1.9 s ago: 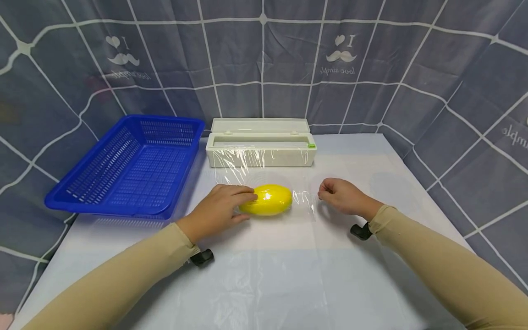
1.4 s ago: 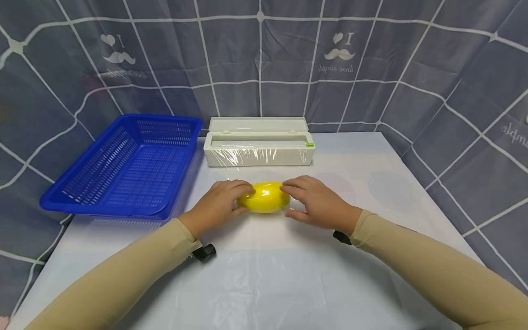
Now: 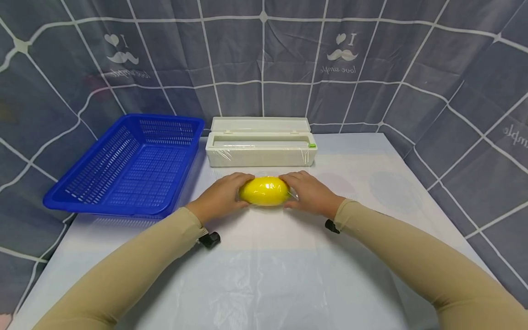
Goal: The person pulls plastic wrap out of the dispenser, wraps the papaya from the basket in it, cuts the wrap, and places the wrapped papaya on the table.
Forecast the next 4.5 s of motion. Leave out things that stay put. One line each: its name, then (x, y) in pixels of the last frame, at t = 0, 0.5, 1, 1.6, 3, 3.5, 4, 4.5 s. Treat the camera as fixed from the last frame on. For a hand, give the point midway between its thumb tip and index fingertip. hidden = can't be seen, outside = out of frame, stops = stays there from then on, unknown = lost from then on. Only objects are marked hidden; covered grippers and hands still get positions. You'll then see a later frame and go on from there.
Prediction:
yellow papaya: (265, 191) (265, 188) (265, 183) (265, 179) (265, 169) stops
clear plastic wrap sheet: (264, 175) (264, 175) (264, 172) (264, 170) (265, 166) stops
left hand: (249, 192) (249, 190) (247, 184) (246, 179) (244, 170) stops
right hand: (278, 193) (280, 189) (279, 181) (276, 182) (280, 167) stops

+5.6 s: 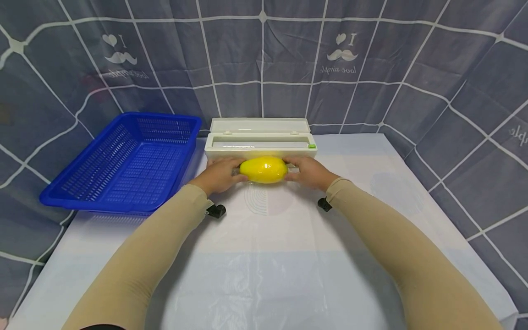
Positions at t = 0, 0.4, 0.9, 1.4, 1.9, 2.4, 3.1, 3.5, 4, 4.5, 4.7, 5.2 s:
left hand: (245, 169) (245, 169) (244, 169) (240, 168) (239, 166) (235, 152) (236, 147) (240, 146) unknown
right hand: (280, 168) (279, 166) (278, 166) (279, 166) (281, 165) (287, 159) (297, 151) (304, 148) (310, 145) (306, 144) stops

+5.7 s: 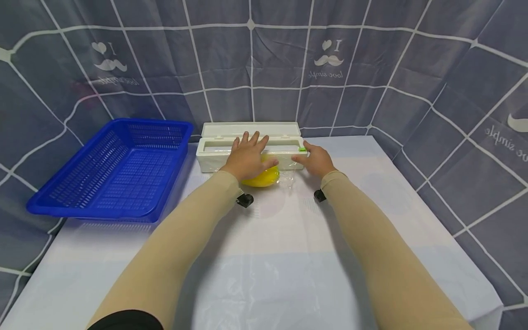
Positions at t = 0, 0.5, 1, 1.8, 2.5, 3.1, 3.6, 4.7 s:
green slide cutter: (303, 149) (303, 149) (303, 149) (303, 150) (303, 150) (304, 152) (303, 152) (277, 151)

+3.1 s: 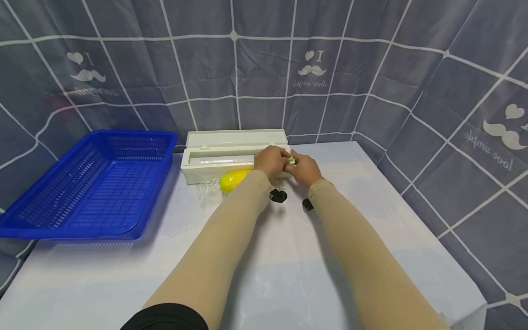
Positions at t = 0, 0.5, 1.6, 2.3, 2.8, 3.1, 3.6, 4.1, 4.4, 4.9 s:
green slide cutter: (291, 160) (290, 160) (264, 160) (252, 159) (246, 160) (244, 160) (241, 161) (236, 161) (219, 161) (206, 162)
left hand: (287, 158) (285, 158) (260, 159) (248, 160) (242, 161) (240, 161) (237, 161) (231, 161) (216, 162) (201, 163)

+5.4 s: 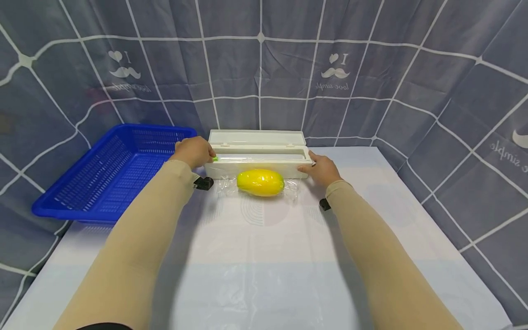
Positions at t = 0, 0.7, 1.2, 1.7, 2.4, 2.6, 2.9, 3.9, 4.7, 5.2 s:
yellow papaya: (261, 182) (261, 182) (261, 182) (261, 182) (261, 182) (261, 182) (261, 182) (261, 182) (261, 182) (250, 195)
clear plastic wrap sheet: (261, 180) (261, 180) (261, 180) (260, 174) (258, 177) (257, 179) (257, 180) (255, 186) (256, 192) (257, 194)
left hand: (209, 159) (203, 159) (209, 158) (218, 161) (217, 161) (217, 161) (216, 162) (211, 166) (219, 180) (242, 188)
right hand: (301, 158) (302, 159) (301, 159) (301, 158) (304, 161) (304, 161) (303, 162) (286, 173) (281, 187) (281, 193)

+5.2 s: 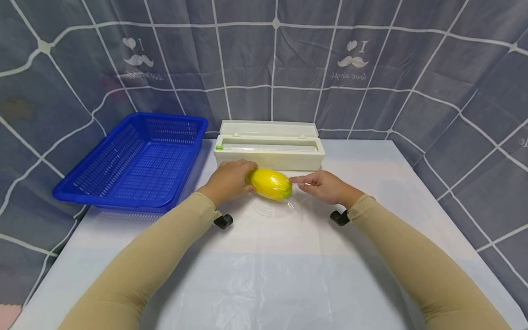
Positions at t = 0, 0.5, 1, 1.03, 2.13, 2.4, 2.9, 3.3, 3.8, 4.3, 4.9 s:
left hand: (253, 179) (256, 183) (256, 186) (256, 186) (256, 183) (256, 182) (253, 182) (251, 185) (252, 184) (258, 184) (269, 181)
right hand: (292, 185) (299, 184) (277, 169) (277, 170) (277, 176) (278, 176) (279, 176) (283, 180) (286, 180) (277, 178) (280, 181)

